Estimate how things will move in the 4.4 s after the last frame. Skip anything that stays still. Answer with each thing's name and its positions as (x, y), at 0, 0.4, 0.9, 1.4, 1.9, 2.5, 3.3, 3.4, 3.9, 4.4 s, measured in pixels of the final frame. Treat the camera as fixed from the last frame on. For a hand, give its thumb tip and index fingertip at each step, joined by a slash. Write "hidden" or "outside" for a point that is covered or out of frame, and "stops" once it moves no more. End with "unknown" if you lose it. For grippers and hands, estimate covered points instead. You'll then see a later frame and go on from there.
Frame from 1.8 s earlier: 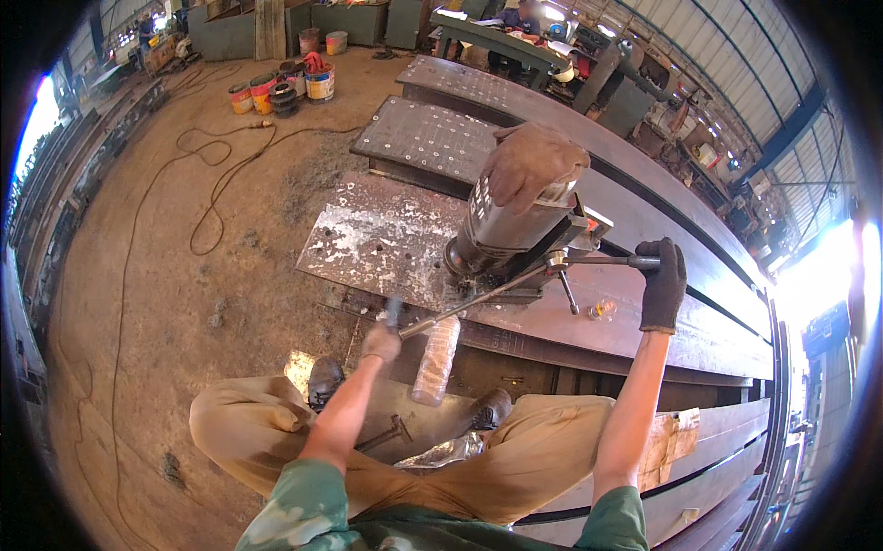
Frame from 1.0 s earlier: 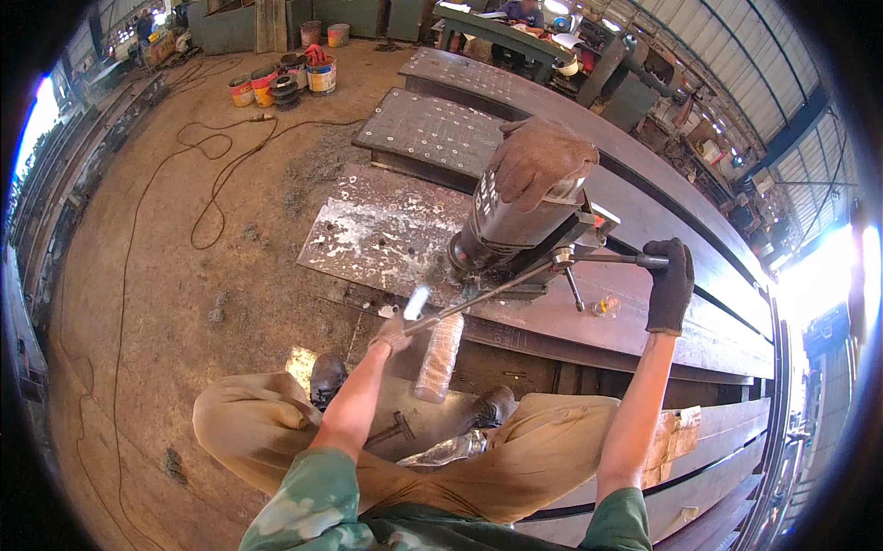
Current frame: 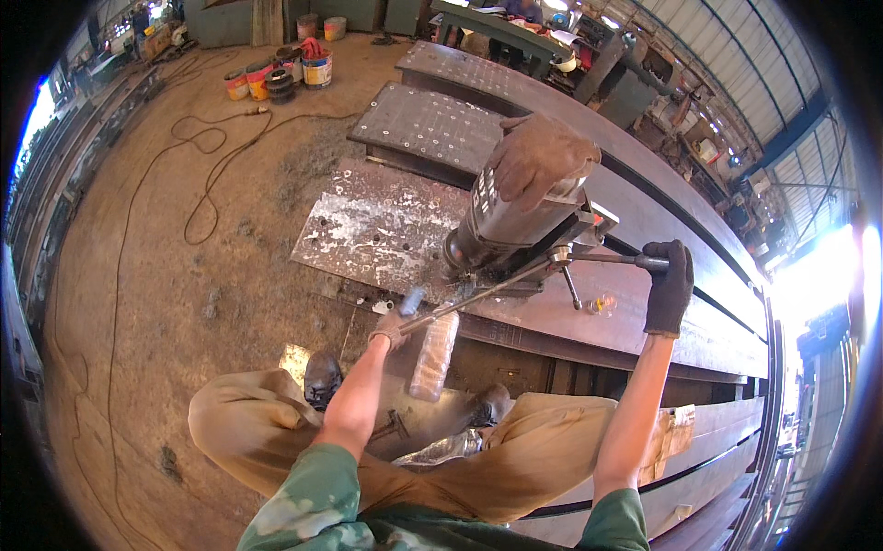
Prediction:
flat metal strip: (411, 302) (424, 299) (379, 275) (430, 295) (391, 276) (399, 289) (375, 320) stops
left hand: (413, 313)/(406, 317) (416, 328)/(409, 333) (402, 311)/(396, 315) (418, 312)/(414, 321) (374, 310)/(368, 308) (390, 325)/(380, 328) (370, 361)/(358, 353) (377, 357)/(362, 346) (447, 365)/(422, 357) (446, 363)/(421, 355)

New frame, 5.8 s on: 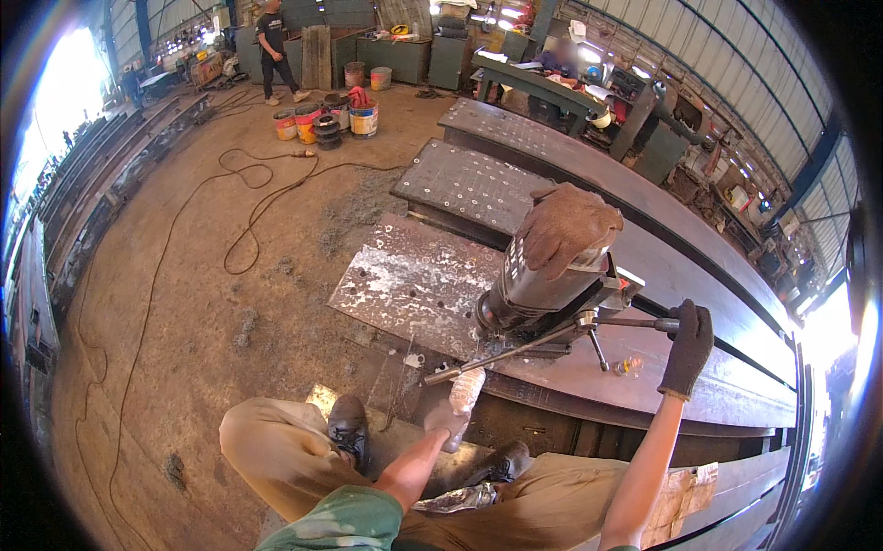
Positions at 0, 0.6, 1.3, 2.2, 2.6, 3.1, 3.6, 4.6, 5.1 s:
left hand: (468, 416)/(451, 408) (444, 406)/(421, 392) (393, 406)/(392, 405) (404, 405)/(394, 403) (416, 390)/(401, 390) (470, 374)/(460, 366) (467, 381)/(459, 370) (483, 375)/(473, 370) (485, 381)/(475, 371)

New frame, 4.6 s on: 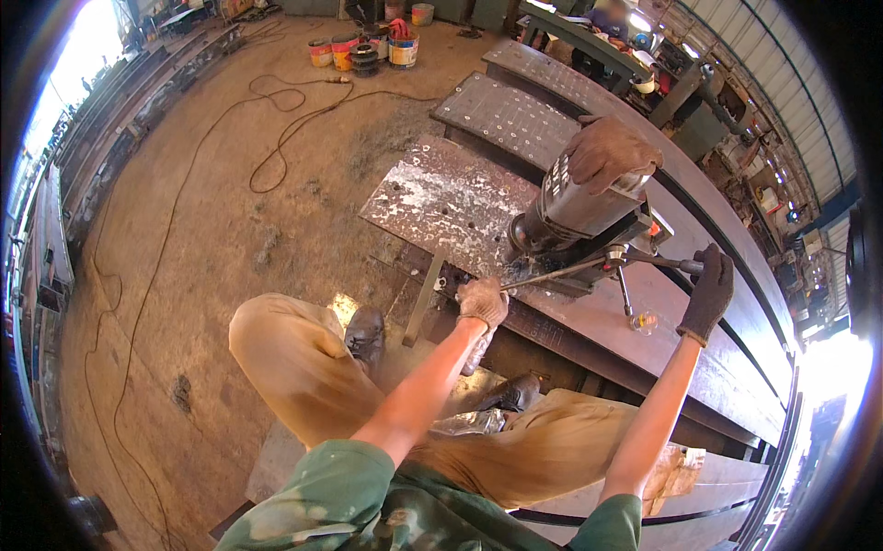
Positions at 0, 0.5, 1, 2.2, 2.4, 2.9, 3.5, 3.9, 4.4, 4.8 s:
clear plastic bottle: (477, 344) (477, 344) (477, 344) (489, 323) stops
right hand: (715, 247)/(704, 253) (714, 249)/(705, 253) (512, 333)/(530, 323) (461, 340)/(477, 347) stops

